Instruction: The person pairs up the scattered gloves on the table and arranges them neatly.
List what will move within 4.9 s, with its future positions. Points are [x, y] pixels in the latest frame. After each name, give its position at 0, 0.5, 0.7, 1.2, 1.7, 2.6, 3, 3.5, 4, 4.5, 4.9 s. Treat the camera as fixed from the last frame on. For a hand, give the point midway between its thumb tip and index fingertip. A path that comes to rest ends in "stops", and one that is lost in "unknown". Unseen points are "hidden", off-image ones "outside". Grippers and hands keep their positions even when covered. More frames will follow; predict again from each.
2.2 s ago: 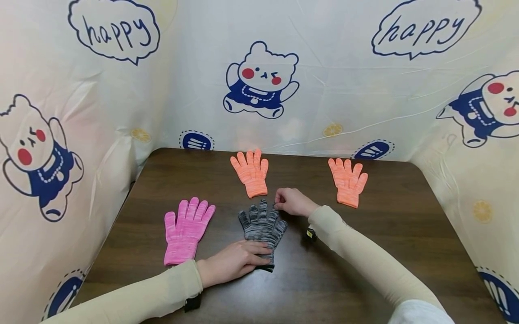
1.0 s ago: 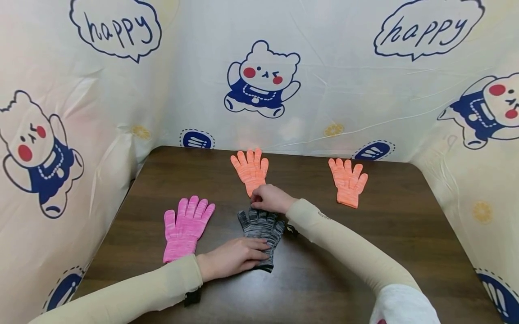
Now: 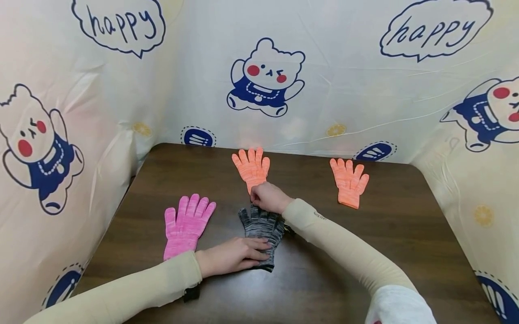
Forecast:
right hand: [245, 203] [232, 213] [233, 213] [230, 209] [231, 208] [260, 208] [262, 208] [268, 208] [273, 215] [279, 224] [281, 218]

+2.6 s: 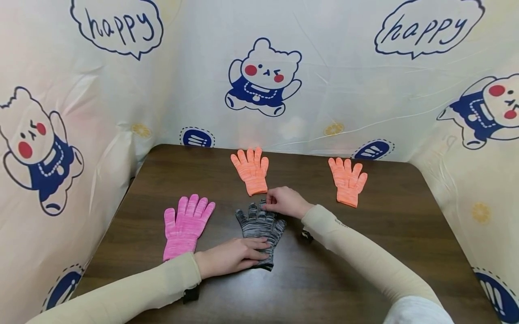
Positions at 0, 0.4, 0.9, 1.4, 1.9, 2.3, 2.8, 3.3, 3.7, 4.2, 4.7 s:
gray knit pair of gloves: [260, 231] [261, 231] [262, 231] [262, 231] [261, 231] [261, 231] [261, 231] [251, 234] [244, 235] [238, 236] [236, 237]
left hand: [256, 261] [256, 261] [256, 261] [256, 261] [256, 261] [257, 259] [256, 258] [246, 262] [237, 263] [231, 260] [228, 259]
right hand: [258, 208] [260, 208] [266, 207] [272, 214] [278, 223] [279, 217] [285, 214] [285, 215] [284, 216] [283, 214] [276, 210]

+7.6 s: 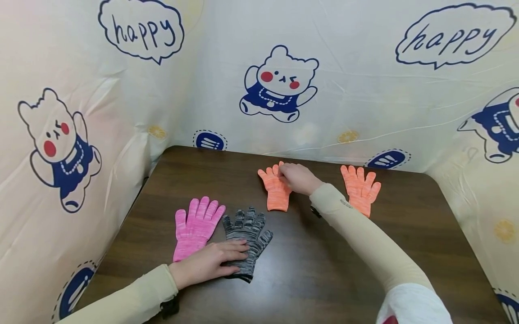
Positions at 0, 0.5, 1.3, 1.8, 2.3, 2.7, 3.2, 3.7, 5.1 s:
orange knit glove: [277, 188] [286, 199] [301, 226] [300, 243] [298, 247] stops
left hand: [237, 265] [238, 265] [238, 264] [238, 264] [238, 264] [238, 264] [239, 264] [242, 264] [290, 274]
right hand: [273, 180] [282, 190] [298, 218] [297, 234] [293, 239] [291, 242] [293, 243] [297, 240] [298, 242]

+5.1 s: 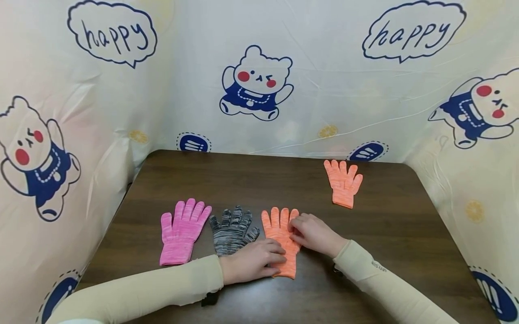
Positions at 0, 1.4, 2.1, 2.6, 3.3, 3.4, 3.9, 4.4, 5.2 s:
orange knit glove: [343, 184] [343, 184] [342, 184] [342, 185] [344, 194] [344, 195] [343, 204] [343, 213] [332, 238]
right hand: [284, 237] [331, 190] [335, 183] [335, 184] [338, 191] [338, 193] [337, 200] [340, 208] [328, 234]

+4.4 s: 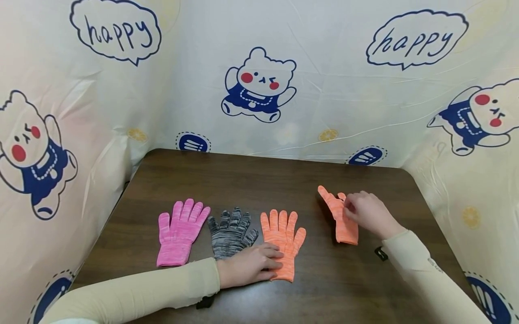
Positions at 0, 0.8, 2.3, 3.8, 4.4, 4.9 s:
orange knit glove: [344, 217] [332, 241] [331, 248] stops
right hand: [339, 211] [327, 237] [321, 245] [323, 215] stops

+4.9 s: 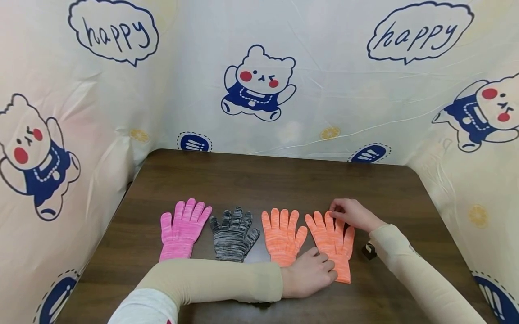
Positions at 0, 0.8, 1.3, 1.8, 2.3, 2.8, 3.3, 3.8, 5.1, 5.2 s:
orange knit glove: [334, 247] [333, 247] [332, 245] [329, 241] [323, 232] [309, 228] [296, 233] [286, 239] stops
left hand: [323, 281] [321, 281] [321, 281] [318, 278] [310, 270] [293, 271] [282, 274] [269, 276] stops
right hand: [323, 215] [323, 214] [324, 214] [325, 208] [318, 199] [305, 194] [291, 197] [280, 202] [293, 225] [294, 225]

